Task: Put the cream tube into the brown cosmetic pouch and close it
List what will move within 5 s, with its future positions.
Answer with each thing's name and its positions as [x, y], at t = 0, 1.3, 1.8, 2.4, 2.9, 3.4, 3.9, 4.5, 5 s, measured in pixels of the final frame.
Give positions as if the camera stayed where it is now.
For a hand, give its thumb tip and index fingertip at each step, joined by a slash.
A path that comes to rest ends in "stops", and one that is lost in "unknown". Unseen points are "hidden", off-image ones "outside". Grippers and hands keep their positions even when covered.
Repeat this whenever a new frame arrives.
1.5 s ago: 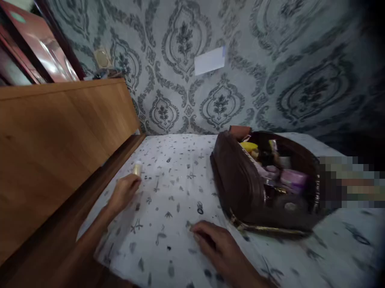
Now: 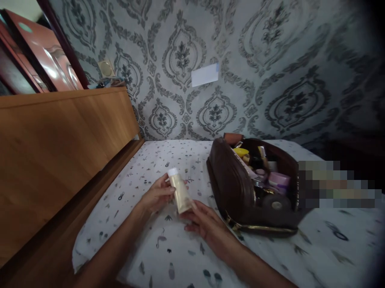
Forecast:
cream tube with white cap: [180, 192] [195, 209] [198, 208] [199, 206] [194, 204] [194, 204] [187, 201] [190, 206] [189, 206]
left hand: [177, 189]/[178, 175] [180, 193]/[179, 193] [183, 190]/[182, 185] [185, 191]/[184, 187] [182, 189]/[180, 188] [178, 185]/[177, 189] [176, 183]/[176, 187] stops
right hand: [191, 203]/[185, 201] [205, 210]/[193, 204] [207, 208]/[195, 203] [207, 207]/[196, 202] [200, 211]/[193, 199] [211, 197]/[190, 196] [196, 211]/[193, 195] [195, 212]/[194, 205] [201, 202]/[198, 207]

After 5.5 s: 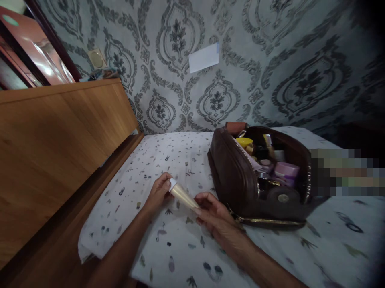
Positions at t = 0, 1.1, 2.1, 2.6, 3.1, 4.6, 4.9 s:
cream tube with white cap: [183, 196] [187, 195] [186, 194] [186, 194] [187, 193] [191, 200] [193, 199]
left hand: [171, 179]/[173, 184] [177, 191]/[179, 176] [171, 181]/[174, 174] [174, 184]/[177, 180] [175, 187]/[177, 180] [183, 185]/[182, 179] [188, 181]/[184, 175]
right hand: [193, 207]/[197, 201] [196, 204]/[201, 196] [198, 201]/[201, 196] [198, 200]/[201, 197] [201, 197]/[201, 197] [206, 195]/[190, 201] [208, 192]/[188, 199]

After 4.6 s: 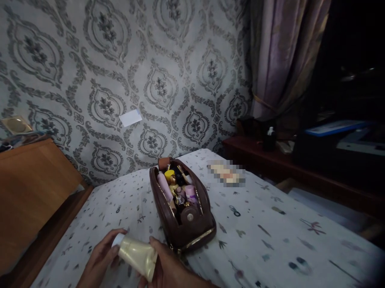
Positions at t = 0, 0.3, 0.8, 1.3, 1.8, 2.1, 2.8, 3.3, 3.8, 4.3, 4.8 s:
cream tube with white cap: [135, 254] [135, 253] [124, 217] [168, 174] [174, 171] [174, 172] [173, 175] [172, 172] [175, 176] [173, 180] [173, 180]
left hand: [119, 243]/[125, 233] [121, 236]/[125, 228] [112, 209]/[110, 202] [166, 170]/[160, 162] [174, 166]/[169, 163] [175, 165]/[168, 166] [171, 171]/[169, 169] [170, 161]/[168, 166] [173, 172]/[172, 170] [171, 179]/[171, 175] [151, 166]/[153, 165]
right hand: [153, 238]/[134, 257] [153, 234]/[130, 256] [158, 224]/[138, 245] [152, 229]/[137, 253] [151, 228]/[137, 253] [151, 232]/[138, 252] [151, 231]/[139, 252] [151, 232]/[139, 253] [151, 231]/[138, 252] [151, 232]/[139, 252] [146, 233]/[134, 259]

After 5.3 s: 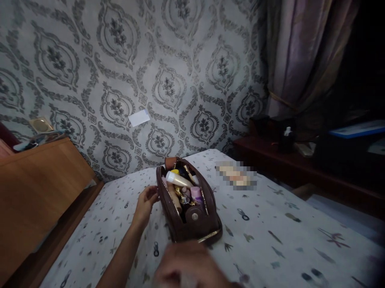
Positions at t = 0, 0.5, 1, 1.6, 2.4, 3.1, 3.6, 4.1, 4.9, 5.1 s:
left hand: [162, 193]/[160, 189] [162, 192]/[161, 185] [169, 189]/[153, 176] [167, 190]/[156, 179] [170, 190]/[165, 178] [163, 179]/[163, 173] [162, 182]/[163, 174] stops

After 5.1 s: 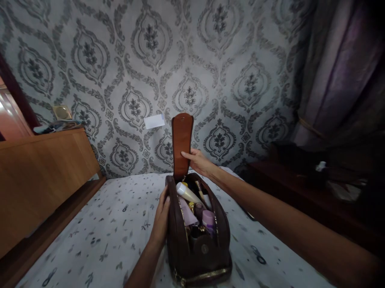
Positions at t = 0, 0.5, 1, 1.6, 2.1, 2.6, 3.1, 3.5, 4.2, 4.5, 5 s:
left hand: [169, 195]/[168, 184] [175, 190]/[174, 181] [174, 190]/[176, 180] [177, 191]/[180, 184] [178, 192]/[180, 183] [182, 195]/[177, 180] [182, 200]/[178, 181] [187, 214]/[183, 193] [187, 209]/[177, 186] [183, 189]/[182, 180] [182, 187]/[179, 180]
right hand: [180, 153]/[179, 151] [188, 181]/[185, 176] [189, 195]/[182, 187] [191, 190]/[183, 186] [193, 197]/[179, 187] [201, 200]/[187, 186] [205, 201]/[194, 192] [213, 207]/[205, 189] [202, 195]/[197, 179] [198, 186]/[190, 177] [194, 188]/[187, 176]

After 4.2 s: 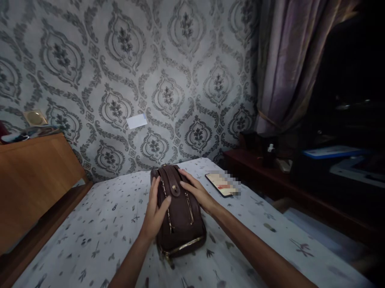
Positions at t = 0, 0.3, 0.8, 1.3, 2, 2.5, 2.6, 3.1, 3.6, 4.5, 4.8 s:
left hand: [167, 193]/[159, 176] [165, 178]/[164, 171] [163, 177]/[161, 172] [161, 166]/[159, 172] unknown
right hand: [179, 181]/[177, 169] [177, 174]/[171, 168] [173, 177]/[168, 168] [173, 177]/[168, 168] [173, 177]/[169, 168] [174, 177]/[169, 168] [174, 177]/[169, 168] [175, 175]/[170, 165] [175, 175]/[170, 166] [173, 173]/[168, 168] [169, 179]/[166, 171]

